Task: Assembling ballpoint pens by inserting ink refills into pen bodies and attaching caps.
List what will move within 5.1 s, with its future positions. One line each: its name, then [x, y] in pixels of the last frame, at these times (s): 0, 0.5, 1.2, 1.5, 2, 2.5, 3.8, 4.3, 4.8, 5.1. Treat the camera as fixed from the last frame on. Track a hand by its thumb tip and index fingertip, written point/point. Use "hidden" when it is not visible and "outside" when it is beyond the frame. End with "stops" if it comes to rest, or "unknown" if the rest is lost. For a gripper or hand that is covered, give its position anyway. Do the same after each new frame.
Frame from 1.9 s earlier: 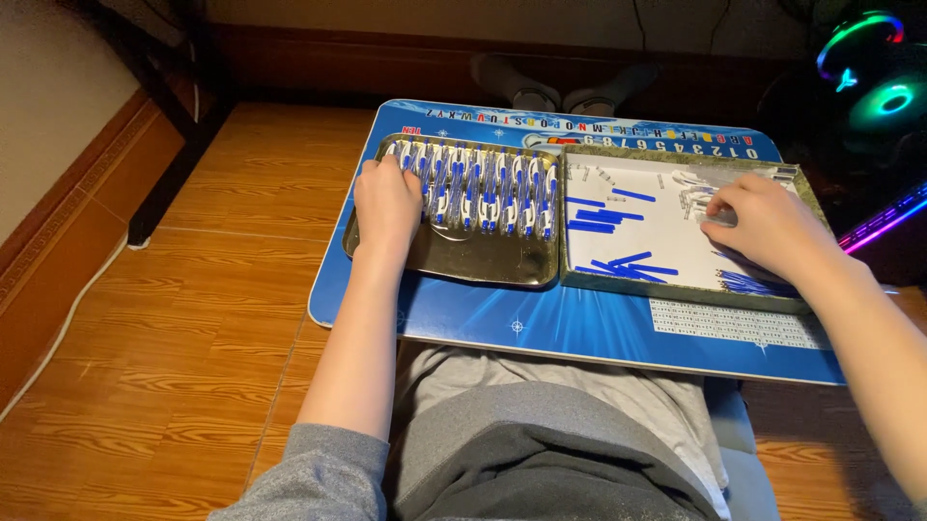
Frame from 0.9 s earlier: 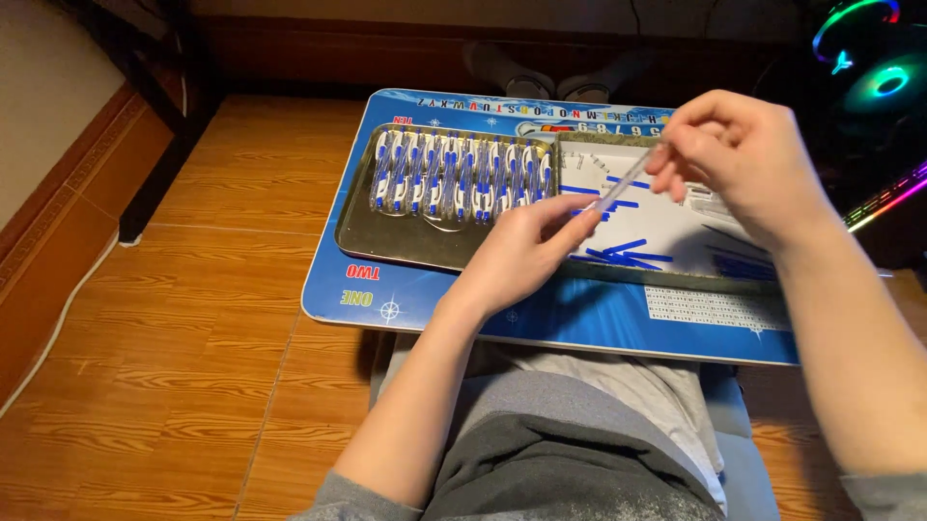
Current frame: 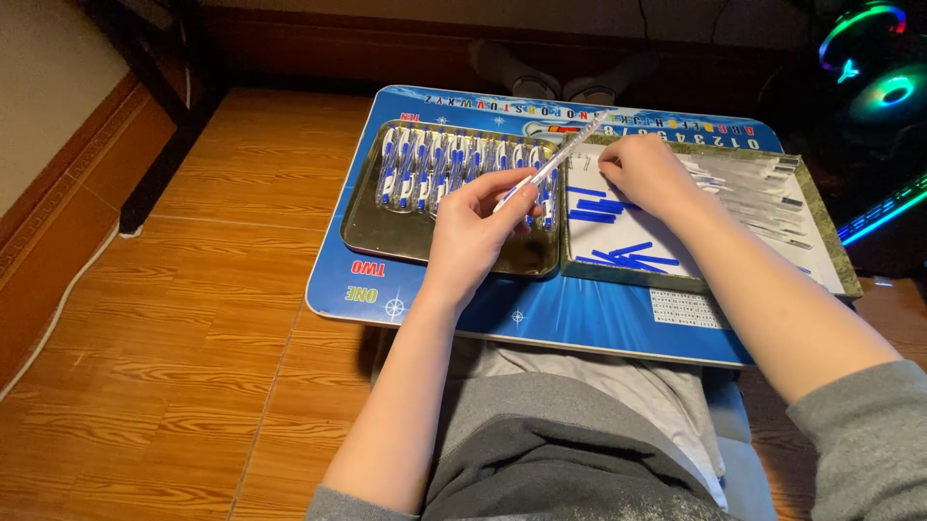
clear pen barrel with white clip: [550, 162] [517, 203] [533, 197] [531, 202] [525, 206] [520, 207] [564, 249] [553, 225] [546, 226] [541, 222]
thin blue ink refill: hidden hidden hidden hidden hidden [761, 281] [616, 233] hidden hidden hidden
left hand: [534, 189]/[536, 168] [502, 157]/[509, 166] [559, 191]/[565, 179] [556, 192]/[562, 184] [550, 196]/[559, 184] [546, 197]/[555, 188] [624, 250]/[620, 243] [591, 224]/[591, 205] [583, 223]/[582, 203] [579, 215]/[579, 201]
right hand: [599, 165]/[596, 166] [602, 168]/[600, 160] [566, 166]/[551, 150] [559, 178]/[543, 168] [632, 270]/[627, 261] [712, 280]/[715, 274] [635, 232]/[624, 236] [598, 229]/[593, 214] [587, 230]/[603, 221] [589, 215]/[579, 206]

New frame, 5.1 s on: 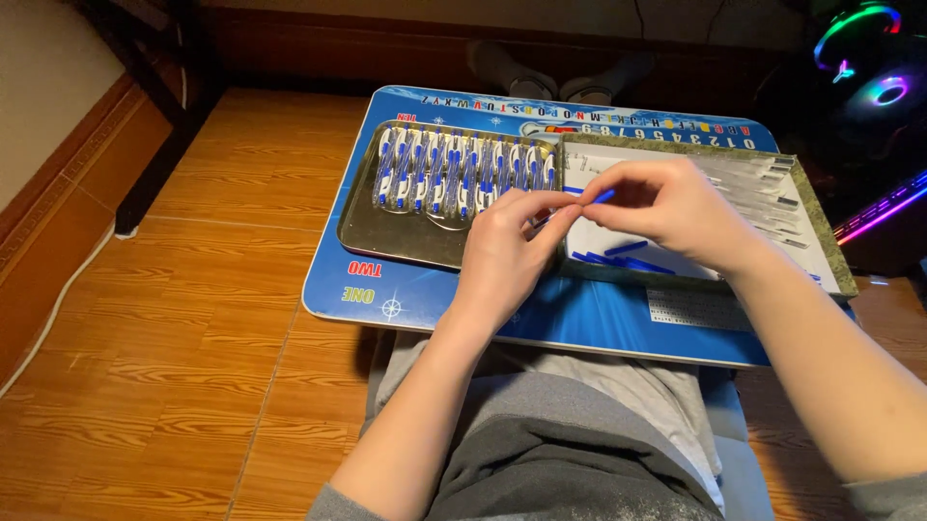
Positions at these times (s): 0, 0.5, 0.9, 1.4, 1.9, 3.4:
clear pen barrel with white clip: [540, 220] [541, 218] [540, 216] [537, 222] [520, 177] hidden
blue pen cap piece: [603, 197] [609, 177] [604, 186] hidden hidden hidden
left hand: [578, 213]/[578, 199] [579, 205]/[582, 195] [578, 204]/[579, 194] [581, 204]/[574, 205] [537, 178]/[536, 180] [365, 175]/[365, 176]
right hand: [588, 213]/[578, 204] [617, 175]/[599, 169] [610, 182]/[603, 165] [598, 193]/[584, 220] [657, 197]/[627, 204] [643, 211]/[626, 215]

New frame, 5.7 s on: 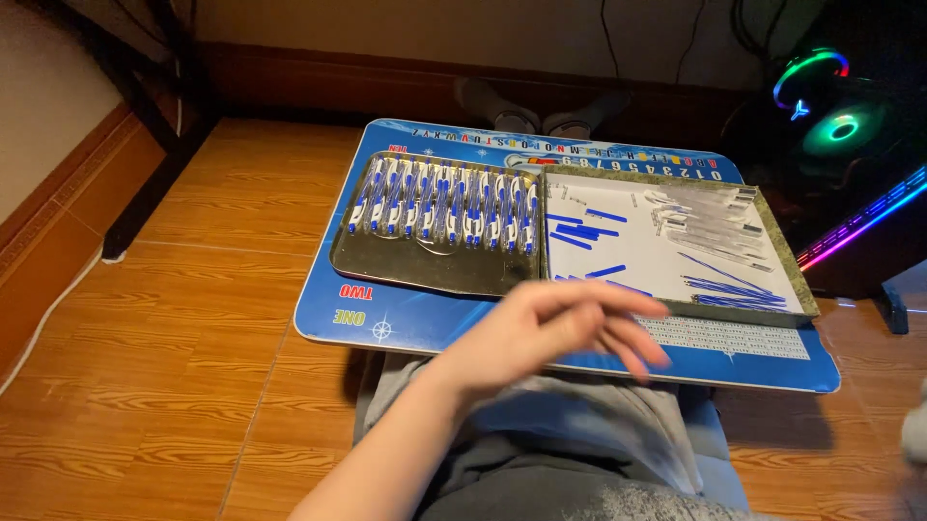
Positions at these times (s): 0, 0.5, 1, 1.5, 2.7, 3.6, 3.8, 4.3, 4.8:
clear pen barrel with white clip: hidden hidden [704, 222] [577, 232] [534, 257] [558, 248] stops
left hand: [603, 314]/[660, 315] [496, 232]/[522, 237] [544, 219]/[565, 227] [554, 242]/[560, 236] [509, 211]/[535, 229] [566, 234]/[580, 231] [566, 233]/[581, 234] [574, 242]/[587, 242] [575, 241]/[581, 235]
right hand: [872, 9]/[847, 16] [676, 242]/[676, 221] [688, 230]/[692, 224] [626, 207]/[611, 205] [650, 254]/[649, 252] [585, 223]/[569, 224] [581, 217]/[564, 221] [587, 219]/[571, 222] [580, 229]/[566, 230]

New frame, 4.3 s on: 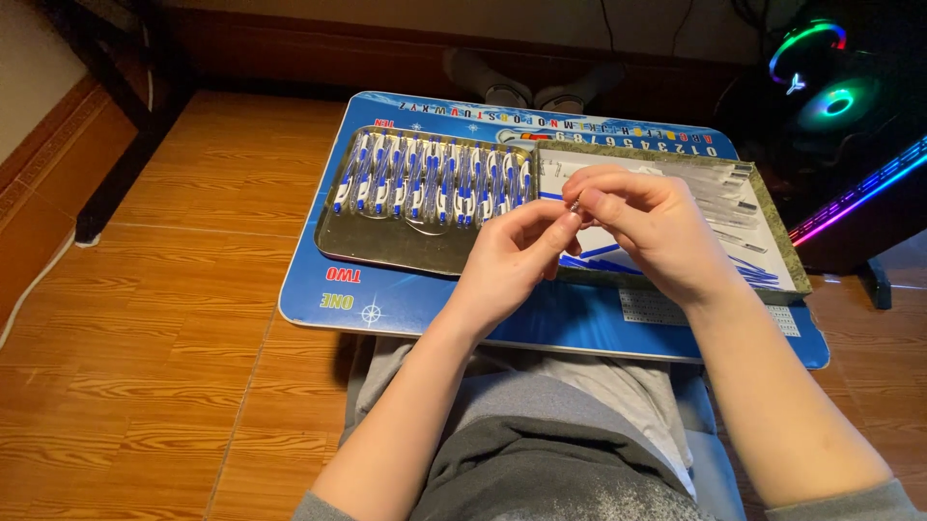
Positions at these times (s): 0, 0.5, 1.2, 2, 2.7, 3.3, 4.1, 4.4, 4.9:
clear pen barrel with white clip: [562, 220] [556, 222] [555, 226] [535, 229] [527, 230] [533, 235] [524, 241] [533, 249] [534, 243]
thin blue ink refill: hidden hidden hidden hidden hidden [728, 273] [585, 231] [593, 232] hidden
left hand: [574, 217]/[586, 217] [575, 217]/[581, 211] [568, 217]/[579, 209] [552, 210]/[569, 215] [547, 214]/[565, 221] [555, 216]/[574, 225] [552, 233]/[561, 235] [566, 243]/[570, 244] [559, 236]/[560, 226]
right hand: [587, 193]/[570, 196] [581, 204]/[566, 205] [580, 210]/[556, 187] [590, 265]/[586, 255] [653, 252]/[646, 250] [719, 274]/[713, 280] [614, 226]/[595, 241] [622, 227]/[602, 237] [594, 167]/[566, 179]

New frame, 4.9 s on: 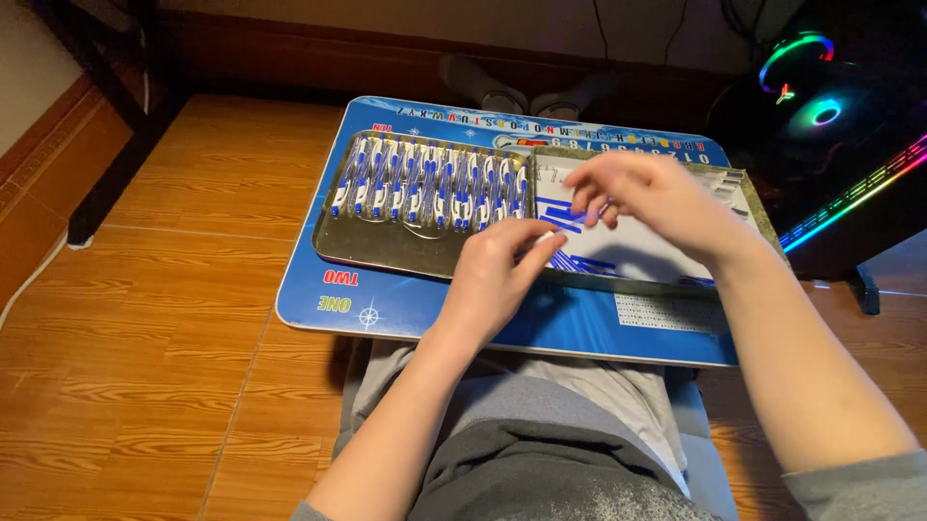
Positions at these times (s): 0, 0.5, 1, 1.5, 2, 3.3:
clear pen barrel with white clip: [533, 246] [526, 234] [530, 181] [559, 180] [552, 185] [348, 158]
blue pen cap piece: hidden [563, 213] [585, 178] [605, 172] [590, 170] hidden
left hand: [558, 240]/[559, 230] [550, 228]/[549, 221] [555, 175]/[557, 166] [576, 176]/[581, 164] [571, 180]/[575, 171] [340, 176]/[340, 163]
right hand: [592, 171]/[565, 183] [559, 222]/[561, 207] [580, 185]/[567, 172] [595, 170]/[587, 168] [599, 150]/[586, 151] [648, 187]/[627, 189]

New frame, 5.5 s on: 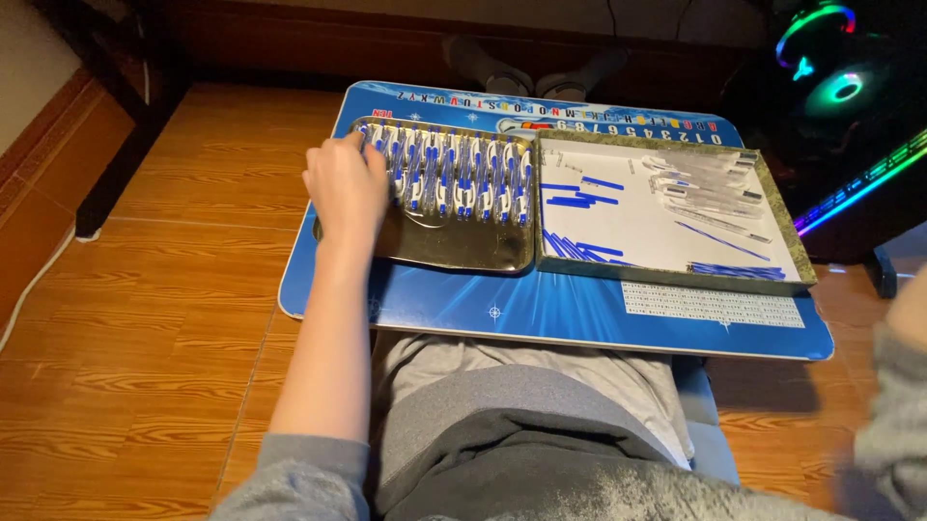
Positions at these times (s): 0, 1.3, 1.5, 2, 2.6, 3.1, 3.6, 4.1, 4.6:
clear pen barrel with white clip: [358, 145] [345, 176] stops
clear pen barrel with white clip: hidden [727, 144] [577, 186] [523, 203] [510, 190] [518, 201] [517, 199] [518, 206] [515, 206]
left hand: [368, 153]/[360, 143] [518, 196]/[523, 173] [553, 192]/[554, 170] [478, 153]/[507, 170] [536, 183]/[535, 149] [544, 187]/[556, 186] [539, 185]/[549, 183] [545, 191]/[561, 193] [540, 195]/[557, 194]
right hand: outside [686, 143]/[696, 129] [579, 191]/[575, 177] [616, 179]/[618, 187] [607, 186]/[609, 181] [550, 163]/[549, 140] [550, 179]/[550, 158] [742, 245]/[741, 248] [744, 257]/[745, 260]

